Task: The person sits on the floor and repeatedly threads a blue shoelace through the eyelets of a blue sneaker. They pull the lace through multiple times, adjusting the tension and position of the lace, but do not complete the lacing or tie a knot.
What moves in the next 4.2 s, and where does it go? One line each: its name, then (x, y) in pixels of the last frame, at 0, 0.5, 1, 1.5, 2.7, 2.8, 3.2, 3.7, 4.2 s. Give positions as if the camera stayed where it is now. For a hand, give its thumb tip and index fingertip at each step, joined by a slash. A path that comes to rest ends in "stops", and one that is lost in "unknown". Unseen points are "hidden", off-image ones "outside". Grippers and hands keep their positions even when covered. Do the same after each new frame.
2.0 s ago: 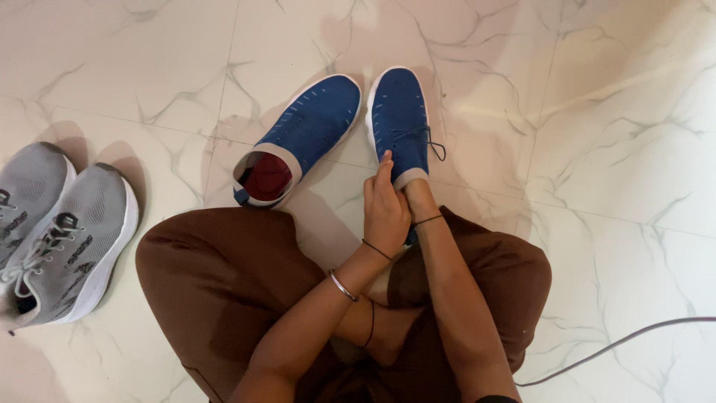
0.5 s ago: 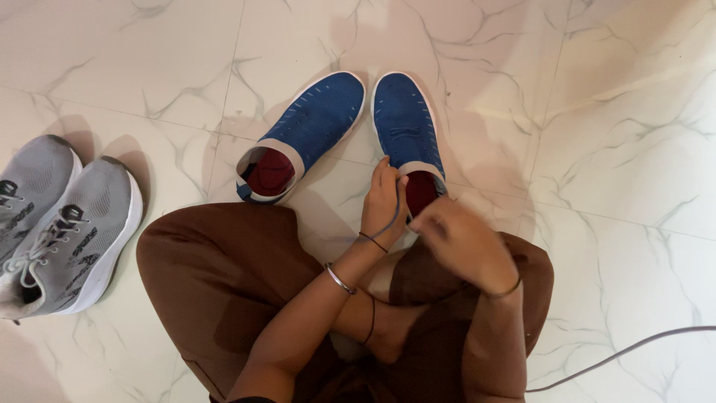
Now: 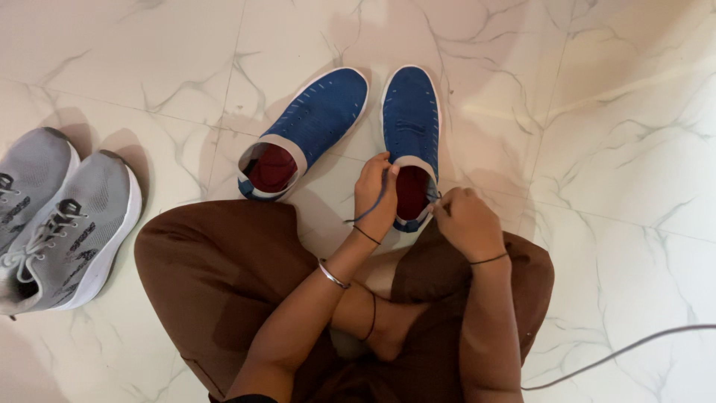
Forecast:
blue sneaker: (411, 142) (414, 137) (417, 137) (417, 137) (404, 149) (407, 150) (409, 149) (417, 150) (426, 157)
blue shoelace: (394, 177) (390, 167) (389, 169) (397, 171) (378, 167) (378, 167) (383, 170) (391, 172) (396, 177)
left hand: (395, 164)/(390, 163) (386, 158)/(388, 162) (367, 151)/(350, 139) (351, 153)/(305, 141) (390, 168)/(386, 152) (395, 168)/(389, 153) (412, 180)/(396, 156) (415, 179)/(398, 160) (411, 187)/(403, 165)
right hand: (434, 206)/(449, 199) (432, 195)/(443, 166) (438, 207)/(423, 196) (367, 288)/(364, 294) (384, 193)/(386, 189) (387, 192)/(388, 188) (389, 187)/(391, 183) (402, 174)/(395, 174) (413, 188)/(406, 179)

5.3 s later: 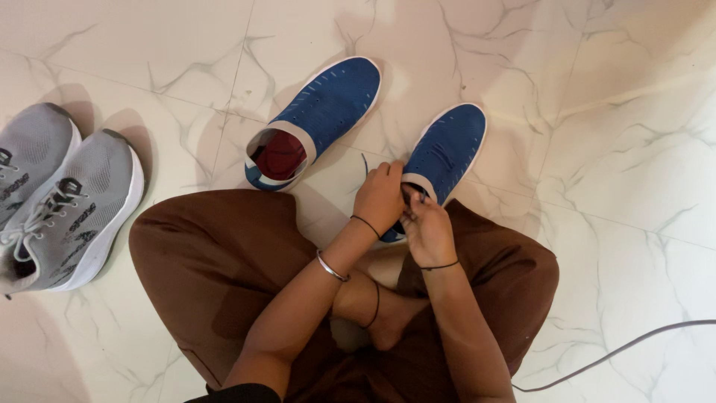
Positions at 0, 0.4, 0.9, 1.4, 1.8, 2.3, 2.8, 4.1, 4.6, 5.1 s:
blue sneaker: (439, 163) (445, 165) (446, 159) (444, 146) (450, 146) (450, 147) (448, 147) (428, 149) (448, 158) (437, 156)
blue shoelace: (418, 191) (444, 162) (445, 158) (443, 147) (450, 148) (453, 150) (449, 150) (408, 159) (390, 141) (400, 143)
left hand: (402, 190)/(402, 163) (411, 194)/(425, 165) (416, 202)/(428, 161) (414, 204)/(419, 150) (419, 203)/(425, 149) (418, 202)/(427, 151) (417, 206)/(426, 151) (403, 161)/(395, 161) (279, 140)/(279, 140) (314, 127)/(312, 125)
right hand: (416, 194)/(404, 190) (425, 188)/(412, 176) (437, 177)/(429, 164) (436, 169)/(430, 155) (444, 169)/(435, 154) (442, 172)/(435, 157) (443, 171)/(434, 156) (409, 183)/(406, 173) (444, 178)/(438, 168) (424, 185)/(418, 178)

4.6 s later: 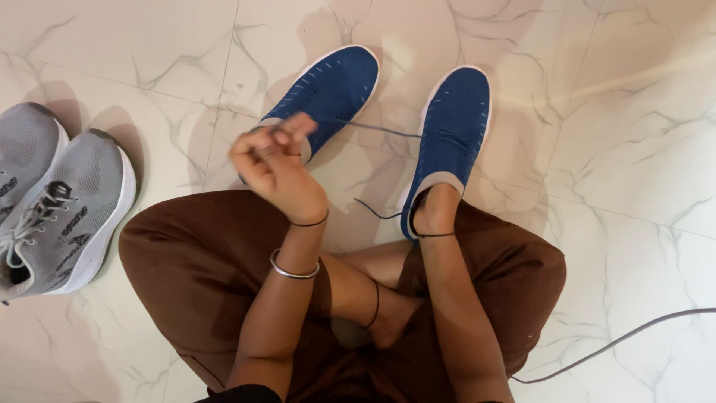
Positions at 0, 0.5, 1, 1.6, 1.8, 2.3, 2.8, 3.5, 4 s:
blue sneaker: (446, 147) (433, 146) (430, 147) (430, 147) (430, 147) (430, 147) (430, 147) (430, 142) (436, 150)
blue shoelace: (386, 130) (397, 131) (395, 123) (431, 192) (441, 188) (430, 202) (436, 191) (422, 179) (426, 183)
left hand: (263, 137)/(264, 137) (300, 121)/(299, 119) (372, 135)/(372, 131) (420, 194)/(422, 191) (412, 195)/(413, 194) (430, 207)/(439, 208) (422, 191)/(425, 208) (412, 184)/(414, 188) (413, 186)/(407, 184)
right hand: (444, 167)/(437, 156) (423, 175)/(417, 168) (379, 176)/(386, 174) (447, 200)/(446, 189) (495, 191)/(496, 179) (448, 209)/(438, 198) (455, 190)/(455, 184) (425, 180)/(439, 175) (425, 185)/(430, 183)

